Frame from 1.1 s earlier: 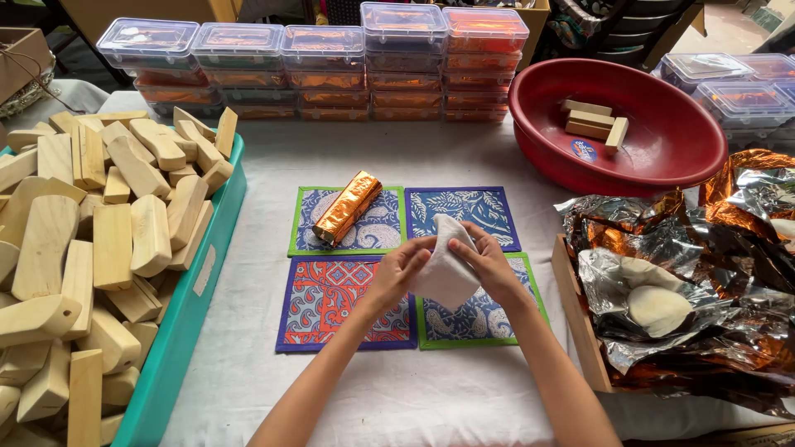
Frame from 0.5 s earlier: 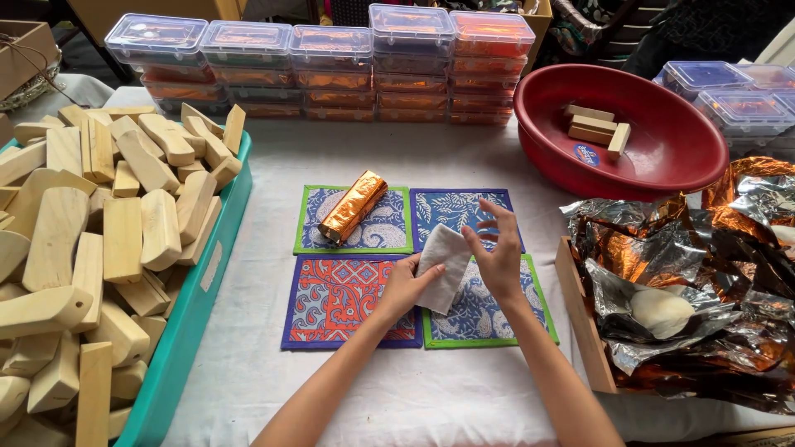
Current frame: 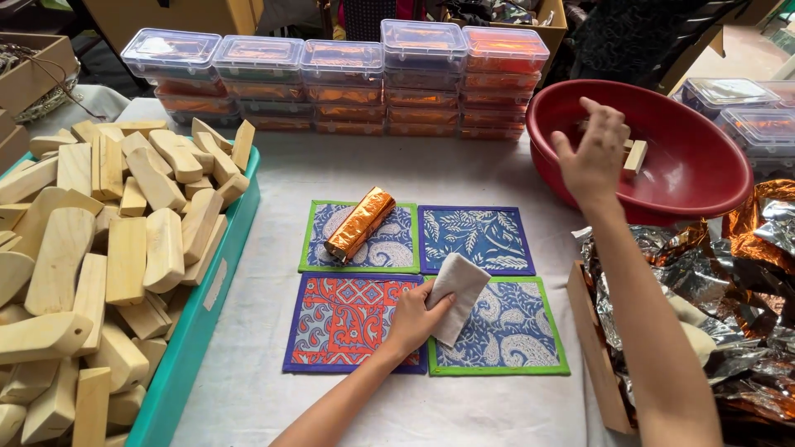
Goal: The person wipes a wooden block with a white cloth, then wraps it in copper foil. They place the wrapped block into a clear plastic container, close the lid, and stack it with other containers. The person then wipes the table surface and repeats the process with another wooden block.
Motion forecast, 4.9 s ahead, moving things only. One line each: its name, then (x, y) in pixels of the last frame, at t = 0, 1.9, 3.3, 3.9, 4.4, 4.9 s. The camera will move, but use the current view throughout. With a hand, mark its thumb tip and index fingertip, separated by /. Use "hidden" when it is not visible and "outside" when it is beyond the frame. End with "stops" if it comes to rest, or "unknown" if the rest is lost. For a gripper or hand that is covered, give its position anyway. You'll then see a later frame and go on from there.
white cloth: (457, 296) (453, 317) (462, 298) stops
left hand: (453, 298)/(450, 290) (443, 337)/(436, 325) (455, 301)/(447, 298) stops
right hand: (555, 137)/(585, 102) (588, 173)/(597, 140) (623, 164)/(636, 161) (581, 203)/(579, 197) (590, 198)/(586, 184) (589, 201)/(581, 186)

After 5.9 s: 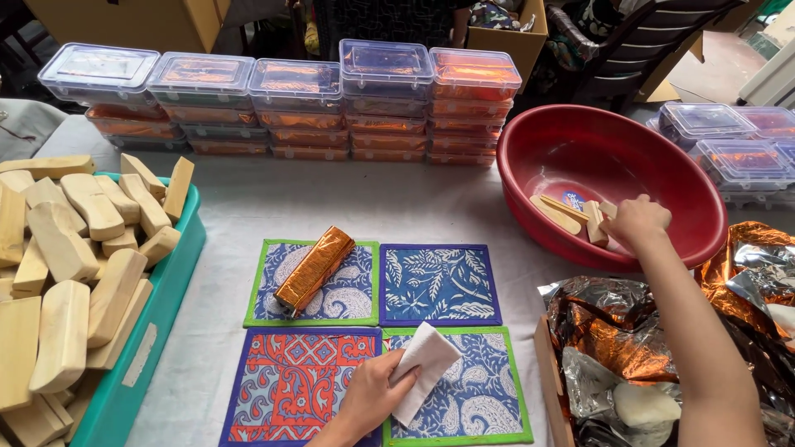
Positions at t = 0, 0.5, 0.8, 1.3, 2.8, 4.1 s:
white cloth: (424, 369) (423, 368) (423, 366) (425, 367) (394, 328) (414, 341)
small curved wooden block: hidden hidden hidden (561, 171) (340, 394) (340, 394)
small curved wooden block: hidden hidden (559, 218) (529, 163) hidden (368, 370)
left hand: (416, 372)/(410, 364) (415, 374)/(410, 362) (415, 372)/(411, 361) (417, 370)/(410, 364) (383, 324)/(361, 292) (363, 289)/(360, 283)
right hand: (602, 228)/(626, 214) (567, 241)/(563, 207) (553, 224)/(572, 215) (551, 175)/(546, 168) (435, 297)/(432, 275) (431, 304)/(434, 280)

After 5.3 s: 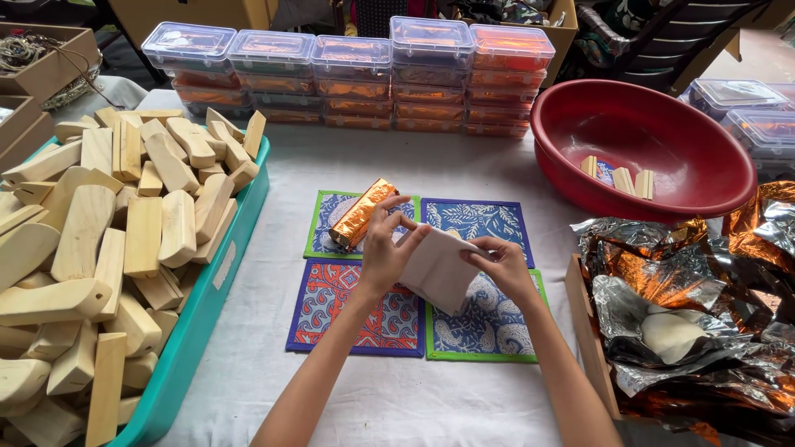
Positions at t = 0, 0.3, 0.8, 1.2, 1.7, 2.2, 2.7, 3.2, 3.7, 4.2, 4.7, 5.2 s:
white cloth: (440, 268) (447, 252) (411, 266) (429, 255) (442, 259) (462, 254) (472, 244) (444, 267) (471, 252) (449, 254) (463, 261) (484, 238)
small curved wooden block: (404, 262) (404, 262) hidden hidden hidden (435, 255) (472, 280) (413, 242) (449, 258) (443, 253) (430, 250) (473, 281)
left hand: (431, 231)/(415, 233) (410, 230)/(407, 233) (382, 226)/(381, 224) (400, 240)/(394, 231) (445, 292)/(417, 234) (430, 266)/(423, 242) (472, 309)/(467, 286) (440, 274)/(394, 217) (442, 270)/(431, 260) (458, 298)/(438, 240) (429, 261)/(413, 228) (465, 303)/(466, 281)
right hand: (463, 257)/(462, 247) (483, 237)/(481, 242) (414, 274)/(419, 252) (434, 260)/(439, 247) (451, 244)/(435, 238) (479, 234)/(460, 238) (487, 232)/(477, 228) (444, 253)/(433, 249) (494, 229)/(475, 226) (466, 240)/(449, 235) (469, 238)/(455, 240) (502, 228)/(479, 231)

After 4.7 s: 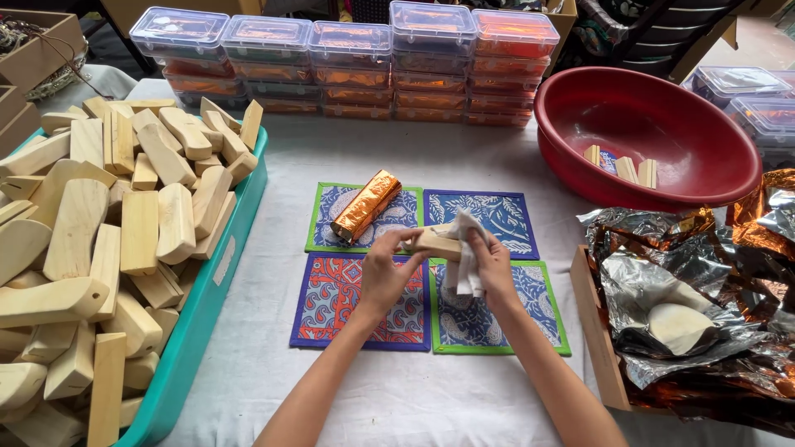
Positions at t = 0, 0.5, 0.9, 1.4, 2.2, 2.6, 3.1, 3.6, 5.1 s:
white cloth: (466, 256) (487, 233) (452, 247) (465, 252) (466, 236) (445, 253) (488, 229) (484, 229) (469, 230)
small curved wooden block: (439, 246) (484, 278) (449, 246) (444, 255) (466, 258) (417, 241) (469, 275) (474, 275) (431, 249)
small curved wooden block: (437, 231) (437, 231) (437, 231) (437, 231) (437, 231) (437, 231) (437, 231) (437, 231) (417, 270)
left hand: (433, 257)/(417, 223) (470, 299)/(471, 276) (453, 274)/(427, 230) (443, 270)/(436, 232) (462, 299)/(447, 246) (440, 281)/(408, 215) (459, 289)/(456, 273) (474, 321)/(479, 280) (396, 236)/(394, 218)
right hand: (472, 233)/(458, 235) (506, 223)/(482, 226) (465, 237)/(448, 230) (466, 238)/(456, 245) (484, 230)/(463, 228) (451, 243)/(439, 243) (503, 222)/(484, 223) (507, 224)/(481, 223) (485, 229)/(471, 222)

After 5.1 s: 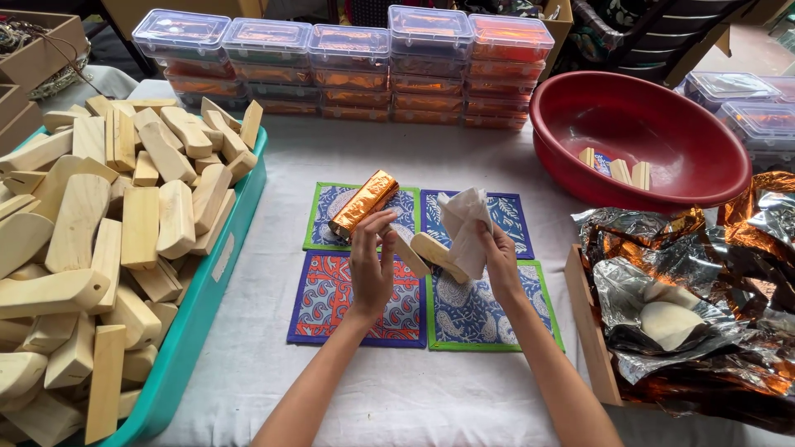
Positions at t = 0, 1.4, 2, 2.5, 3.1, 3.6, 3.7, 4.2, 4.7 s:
white cloth: (466, 228) (436, 247) (467, 228) (466, 224) (448, 237) (465, 229) (470, 225) (447, 225) (435, 252)
small curved wooden block: (409, 253) hidden (442, 249) (469, 260) (434, 240) (450, 252) (459, 259) (462, 266) (429, 238)
left hand: (393, 232)/(391, 216) (440, 274)/(421, 220) (442, 266)/(416, 239) (467, 297)/(462, 260) (438, 262)/(415, 214) (437, 258)/(424, 255) (447, 271)/(433, 263) (472, 308)/(463, 247) (438, 271)/(410, 216)
right hand: (481, 227)/(467, 221) (434, 251)/(433, 231) (486, 221)/(468, 215) (480, 228)/(462, 227) (460, 234)/(447, 232) (489, 223)/(468, 226) (489, 224)/(474, 224) (470, 232)/(452, 234) (441, 252)/(433, 248)

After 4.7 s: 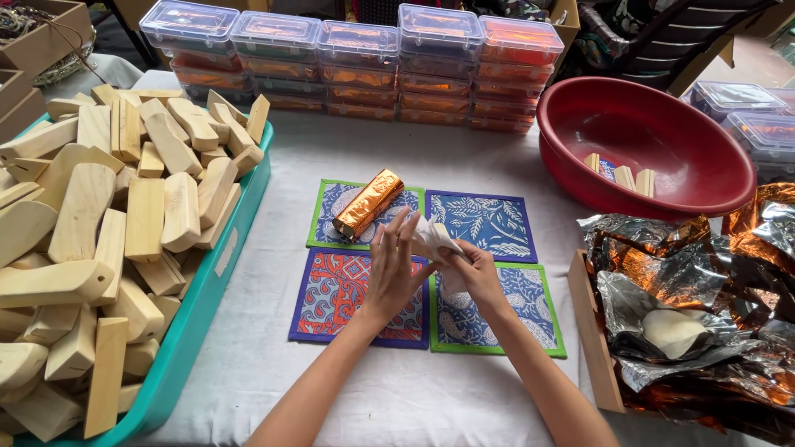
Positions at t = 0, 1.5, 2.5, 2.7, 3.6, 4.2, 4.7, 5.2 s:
white cloth: (441, 252) (549, 226) (549, 226) (549, 226) (549, 226) (562, 219) (562, 226) (562, 226)
small curved wooden block: hidden (443, 239) (436, 265) stops
small curved wooden block: (435, 238) (394, 222) (434, 257) (435, 259) (440, 255) stops
left hand: (442, 271)/(417, 215) (397, 228)/(388, 216) (424, 271)/(425, 239) (413, 273)/(421, 242) stops
right hand: (446, 252)/(437, 248) (451, 260)/(454, 238) (453, 277)/(453, 251) (456, 277)/(456, 253) (458, 274)/(457, 247) (523, 226)/(564, 211) (459, 274)/(448, 244) (459, 276)/(450, 247)

